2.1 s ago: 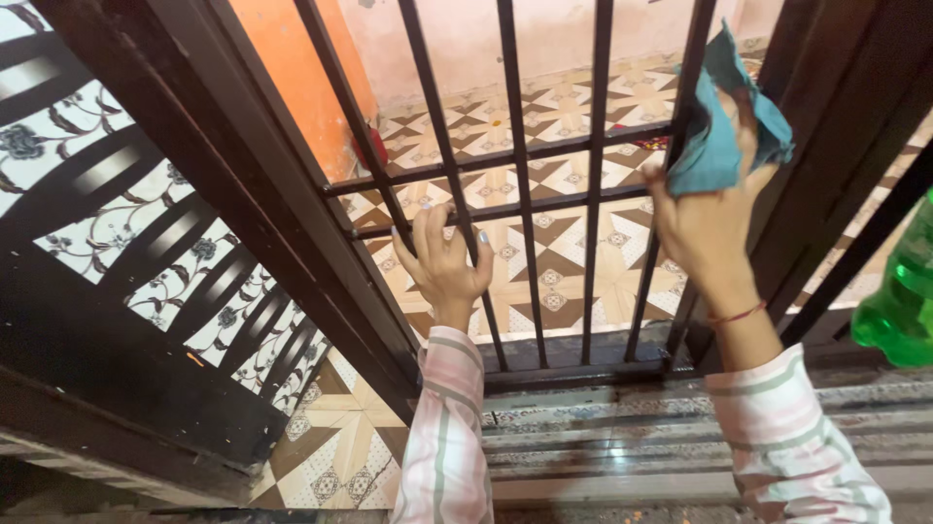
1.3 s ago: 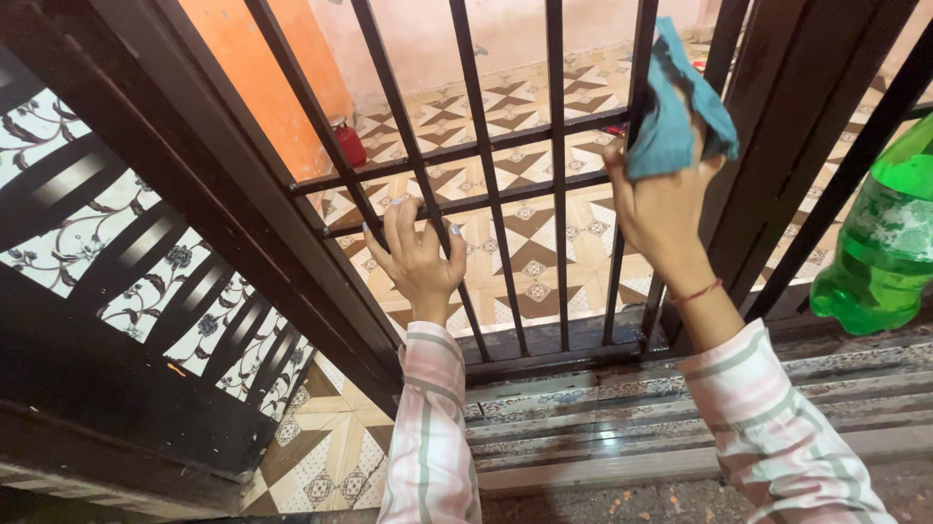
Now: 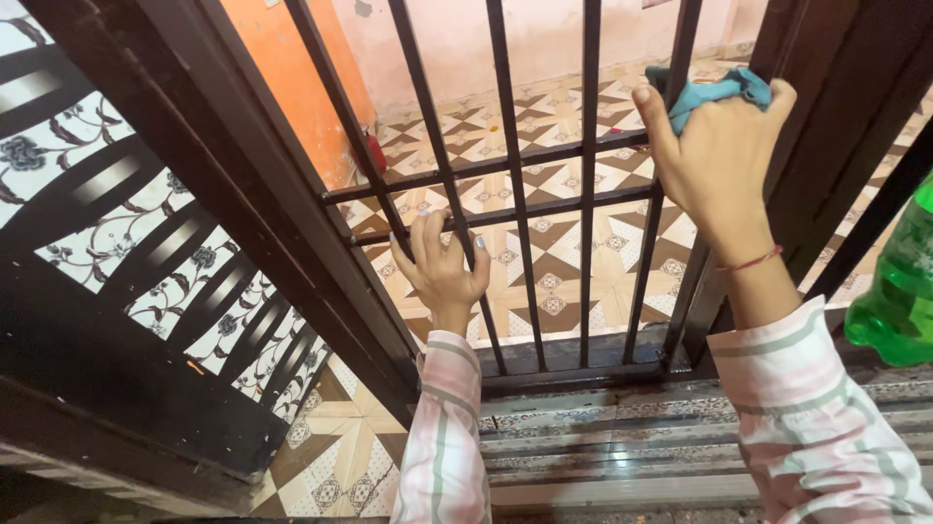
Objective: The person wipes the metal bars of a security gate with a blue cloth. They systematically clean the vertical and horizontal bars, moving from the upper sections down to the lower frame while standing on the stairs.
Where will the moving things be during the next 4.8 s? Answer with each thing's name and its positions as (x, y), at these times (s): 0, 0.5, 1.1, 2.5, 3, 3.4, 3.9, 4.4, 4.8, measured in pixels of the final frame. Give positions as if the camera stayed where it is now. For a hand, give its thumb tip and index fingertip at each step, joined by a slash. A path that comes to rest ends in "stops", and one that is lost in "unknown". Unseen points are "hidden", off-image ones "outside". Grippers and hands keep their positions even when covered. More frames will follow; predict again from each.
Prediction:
blue cloth: (710, 93) (653, 166) (627, 124) (636, 172) (629, 207) (631, 174) (658, 245) (574, 200) (559, 181)
right hand: (645, 104)/(690, 149) (585, 222)/(629, 146) (562, 144)/(618, 168) (584, 183)/(622, 219) (569, 239)/(609, 189) (587, 187)/(609, 161) (709, 239)/(677, 211) (518, 244)/(540, 210) (500, 200)/(530, 198)

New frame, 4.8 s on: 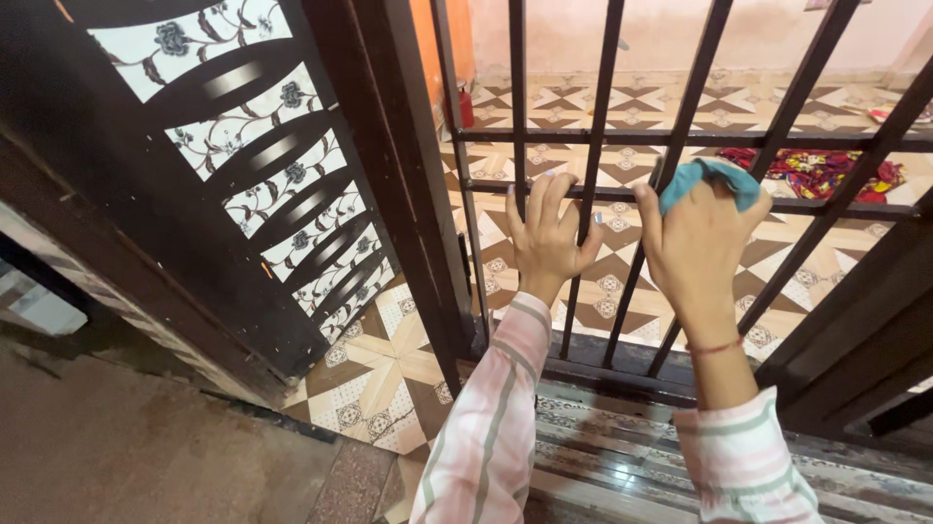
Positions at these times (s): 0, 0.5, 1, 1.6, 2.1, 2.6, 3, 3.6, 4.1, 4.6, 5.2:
blue cloth: (706, 180) (707, 185) (716, 222) (781, 132) (742, 112) (759, 142) (748, 120) (745, 142) (677, 203) (636, 203) (630, 195)
left hand: (596, 219)/(579, 206) (596, 218)/(577, 207) (594, 222)/(579, 211) (594, 219)/(579, 208) (596, 223)/(581, 211) (603, 224)/(585, 214) (607, 224)/(588, 219) (614, 237)/(583, 227) (619, 236)/(618, 205) (585, 232)/(582, 224) (582, 223)/(575, 229)
right hand: (633, 185)/(663, 192) (627, 200)/(671, 184) (665, 253)/(690, 231) (670, 186)/(732, 120) (656, 142)/(692, 122) (654, 179)/(708, 142) (679, 142)/(706, 155) (693, 168)/(705, 149) (596, 237)/(642, 195) (574, 227)/(605, 216) (579, 208)/(597, 190)

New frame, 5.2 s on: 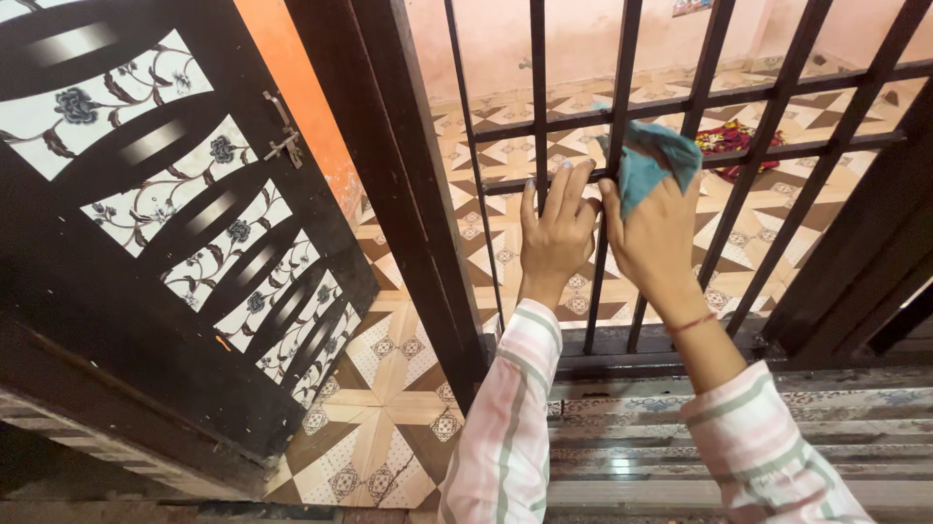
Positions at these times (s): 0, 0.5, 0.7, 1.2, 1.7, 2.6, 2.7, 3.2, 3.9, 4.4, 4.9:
blue cloth: (652, 157) (709, 234) (778, 137) (673, 76) (663, 112) (580, 186) (577, 174) (574, 173) (578, 188) (694, 129) (564, 110)
left hand: (591, 202)/(583, 210) (586, 211)/(587, 213) (587, 209)/(587, 213) (588, 201)/(588, 205) (564, 200)/(577, 192) (534, 207)/(490, 188) (529, 204)/(489, 186) (533, 213)/(501, 186) (542, 194)/(489, 189) (544, 199)/(500, 186) (540, 193)/(491, 182)
right hand: (603, 180)/(614, 160) (766, 224)/(725, 204) (741, 180)/(714, 184) (605, 94)/(642, 119) (583, 159)/(624, 107) (543, 232)/(554, 202) (530, 210)/(549, 183) (534, 230)/(559, 172) (559, 247)/(559, 205) (609, 191)/(650, 143) (498, 131)/(535, 114)

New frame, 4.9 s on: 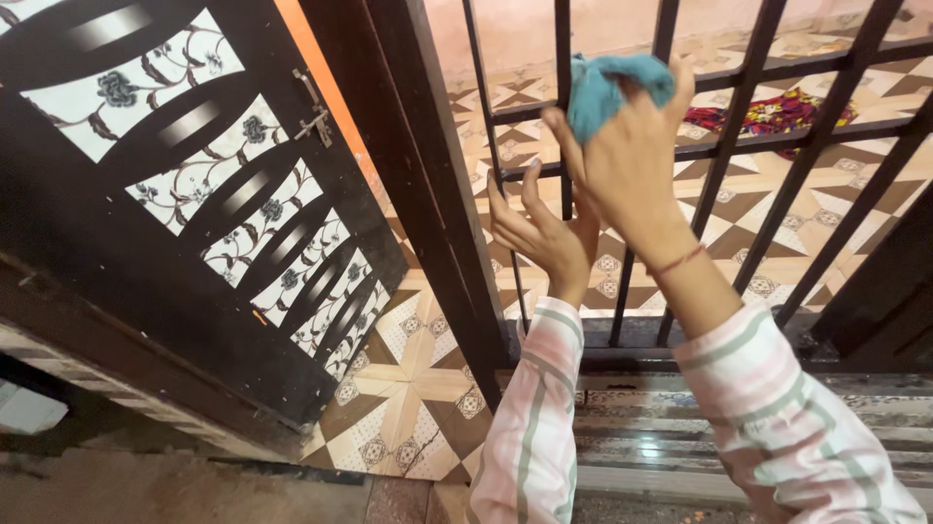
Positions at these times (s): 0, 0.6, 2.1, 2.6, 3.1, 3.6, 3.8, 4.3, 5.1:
blue cloth: (612, 87) (610, 72) (536, 185) (571, 139) (558, 155) (562, 132) (566, 151) (561, 140) (565, 103)
left hand: (580, 176)/(529, 165) (571, 179)/(529, 168) (546, 221)/(536, 178) (632, 167)/(576, 185) (609, 197)/(581, 163) (619, 159)/(580, 158) (605, 197)/(592, 169) (629, 157)/(591, 159) (640, 144)/(576, 85)
right hand: (540, 112)/(579, 92) (552, 114)/(566, 94) (812, 223)/(849, 207) (761, 196)/(788, 177) (777, 191)/(778, 187) (783, 190)/(777, 187) (786, 194)/(780, 190) (784, 192)/(787, 191) (787, 193)/(796, 174)

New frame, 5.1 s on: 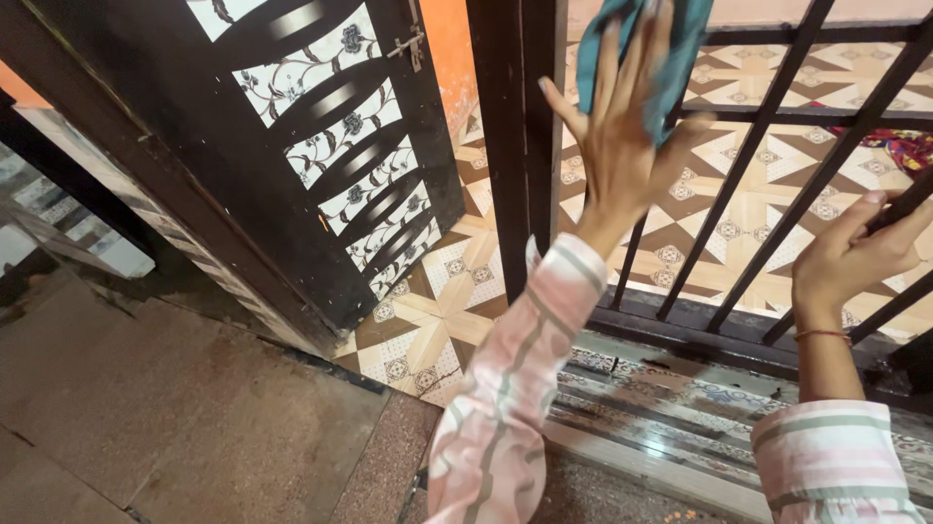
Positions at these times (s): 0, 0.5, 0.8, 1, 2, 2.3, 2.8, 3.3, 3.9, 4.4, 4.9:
blue cloth: (644, 55) (644, 35) (672, 47) (673, 18) (656, 41) (640, 132) (605, 47) (600, 114) (656, 107) (636, 106) (631, 54)
left hand: (711, 114)/(662, 37) (703, 61)/(689, 25) (718, 79)/(672, 5) (753, 35)/(687, 54) (721, 55)/(683, 12) (678, 182)/(635, 114) (629, 48)/(626, 103) (567, 96)/(563, 74) (613, 117)/(607, 64) (620, 71)/(611, 46) (630, 48)/(627, 39)
right hand: (874, 207)/(894, 187) (869, 210)/(869, 205) (871, 214)/(868, 210) (876, 212)/(872, 209) (881, 212)/(887, 201) (884, 218)/(907, 199) (884, 209)/(916, 190) (882, 214)/(907, 190) (881, 215)/(891, 200) (879, 212)/(879, 208) (876, 214)/(874, 215)

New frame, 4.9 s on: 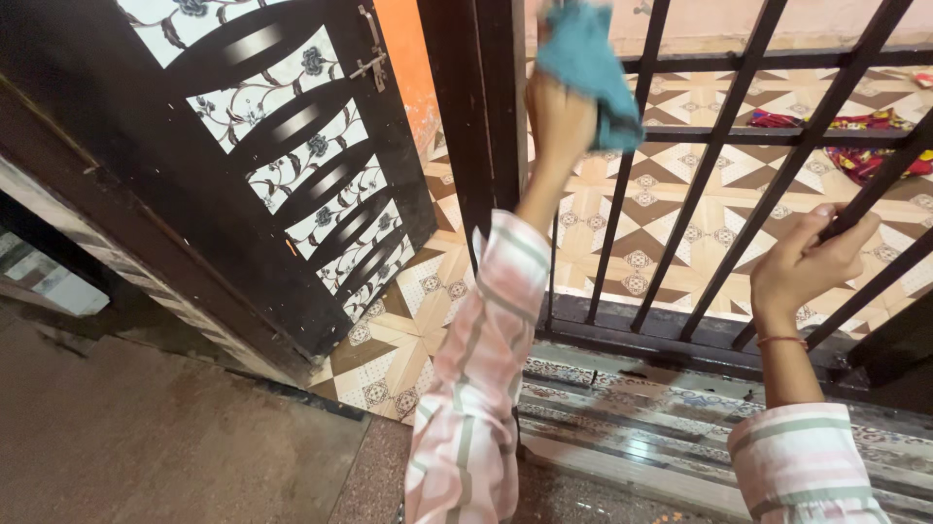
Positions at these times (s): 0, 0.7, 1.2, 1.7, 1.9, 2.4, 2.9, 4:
blue cloth: (589, 70) (579, 170) (571, 269) (572, 326) (560, 294) (586, 167) (569, 279) (592, 140)
left hand: (588, 64)/(584, 55) (578, 159)/(564, 143) (568, 250)/(567, 235) (555, 322)/(536, 289) (552, 285)/(553, 275) (576, 140)/(564, 111) (563, 270)/(557, 255) (514, 135)/(545, 91)
right hand: (825, 214)/(823, 215) (824, 224)/(824, 218) (830, 215)/(835, 205) (835, 211)/(837, 202) (828, 218)/(827, 209) (837, 224)/(820, 236) (834, 217)/(794, 229) (847, 227)/(834, 229)

